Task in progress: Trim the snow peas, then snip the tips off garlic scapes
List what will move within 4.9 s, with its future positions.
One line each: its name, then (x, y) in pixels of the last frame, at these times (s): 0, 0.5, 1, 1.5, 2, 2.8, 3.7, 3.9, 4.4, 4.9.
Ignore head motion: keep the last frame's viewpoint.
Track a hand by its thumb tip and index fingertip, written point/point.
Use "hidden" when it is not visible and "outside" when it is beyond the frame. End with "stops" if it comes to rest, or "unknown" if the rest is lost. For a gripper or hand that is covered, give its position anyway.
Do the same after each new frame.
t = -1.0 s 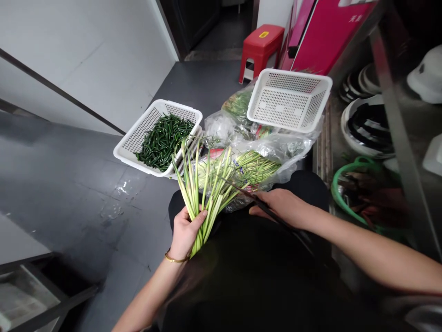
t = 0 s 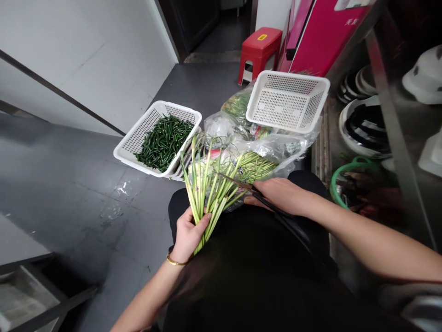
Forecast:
black-handled scissors: (254, 191) (259, 193) (247, 206) (248, 206) (261, 192) (254, 195) (243, 206) (247, 203) (252, 204) (251, 213)
right hand: (243, 200)/(259, 197) (251, 204)/(260, 201) (241, 218)/(248, 204) (241, 221)/(252, 210) (255, 196)/(260, 206) (249, 204)/(252, 202) (238, 217)/(245, 205) (241, 216)/(251, 207) (245, 217)/(255, 208) (247, 225)/(257, 216)

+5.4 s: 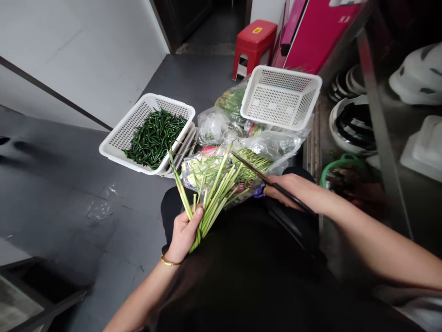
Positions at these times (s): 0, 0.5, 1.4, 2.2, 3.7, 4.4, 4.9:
banded bunch of garlic scapes: (207, 200) (207, 201) (213, 201) (216, 201) (211, 203) (160, 236) (173, 212)
black-handled scissors: (269, 182) (268, 179) (258, 191) (252, 195) (221, 212) (207, 209) (162, 203)
left hand: (203, 210)/(207, 208) (205, 210)/(210, 212) (209, 210)/(209, 226) (212, 211)/(213, 223) (196, 239)/(196, 207) (146, 238)/(166, 222) (168, 219)/(177, 211)
right hand: (260, 191)/(266, 196) (257, 189)/(264, 192) (253, 203)/(269, 196) (245, 206)/(255, 200) (211, 222)/(220, 220) (198, 228)/(195, 225) (166, 213)/(172, 207)

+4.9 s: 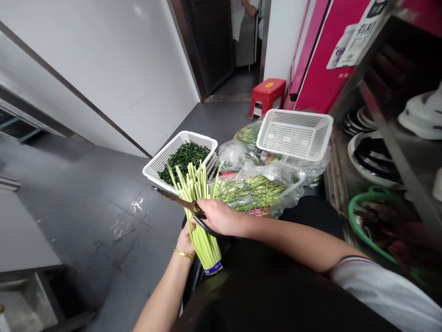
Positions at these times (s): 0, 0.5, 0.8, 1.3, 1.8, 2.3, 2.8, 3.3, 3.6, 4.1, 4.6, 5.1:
banded bunch of garlic scapes: (200, 219) (211, 223) (212, 226) (209, 223) (216, 208) (211, 211) (209, 214) (210, 214) (212, 215) (212, 211) (214, 212) (216, 211)
black-handled scissors: (193, 209) (258, 203) (256, 203) (279, 183) (261, 183) (244, 183) (271, 177) (253, 231) (258, 225) (258, 219) (267, 225) (265, 224)
left hand: (195, 226)/(201, 221) (210, 247)/(216, 230) (213, 249)/(220, 229) (202, 237)/(217, 228) (215, 204)/(231, 211) (210, 230)/(211, 215) (206, 228)/(206, 216) (210, 230)/(210, 217) (213, 225)/(211, 214) (218, 227)/(212, 215) (216, 221)/(213, 211) (221, 223)/(216, 210)
right hand: (196, 218)/(200, 214) (251, 214)/(264, 215) (246, 209)/(263, 213) (264, 195)/(275, 205) unknown

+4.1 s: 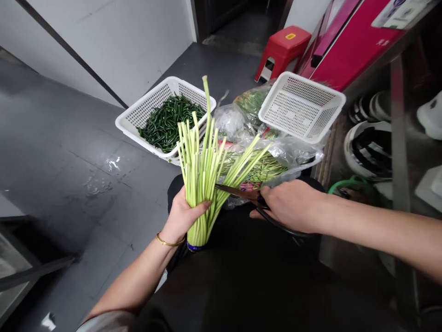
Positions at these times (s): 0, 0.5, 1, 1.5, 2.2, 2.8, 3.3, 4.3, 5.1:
black-handled scissors: (257, 198) (263, 205) (262, 204) (251, 207) (248, 197) (248, 196) (248, 195) (249, 195) (260, 213)
left hand: (210, 204)/(204, 188) (209, 196)/(205, 184) (215, 199)/(209, 184) (209, 198)/(204, 186) (207, 197)/(205, 189) (209, 197)/(207, 190) (207, 196)/(206, 190) (209, 196)/(207, 188) (201, 193)/(205, 183)
right hand: (249, 211)/(266, 198) (257, 217)/(269, 209) (258, 211)/(267, 207) (246, 218)/(258, 216) (243, 205)/(251, 199) (241, 206)/(252, 195) (242, 207)/(252, 195) (246, 211)/(255, 194) (256, 221)/(265, 222)

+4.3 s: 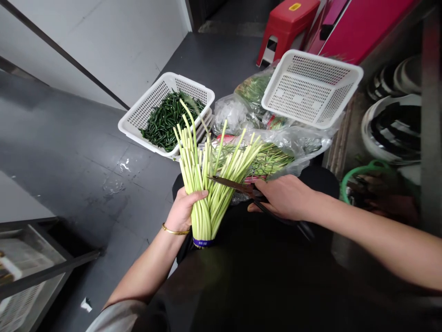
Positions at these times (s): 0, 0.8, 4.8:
banded bunch of garlic scapes: (209, 184) (210, 185) (202, 179)
black-handled scissors: (251, 190) (263, 207) (267, 195)
left hand: (209, 193)/(208, 185) (201, 191)/(205, 180) (182, 195)/(197, 191)
right hand: (248, 206)/(258, 188) (259, 216)/(269, 216) (258, 202)/(257, 194)

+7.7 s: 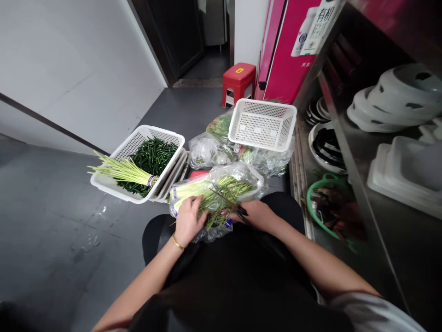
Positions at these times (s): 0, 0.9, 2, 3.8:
black-handled scissors: (235, 207) hidden (248, 193) (222, 211)
clear plastic bag of garlic scapes: (218, 195) (207, 200) (205, 189) (204, 193)
left hand: (204, 210)/(204, 197) (213, 226)/(209, 227) (181, 172)/(175, 162) (208, 186)/(210, 178)

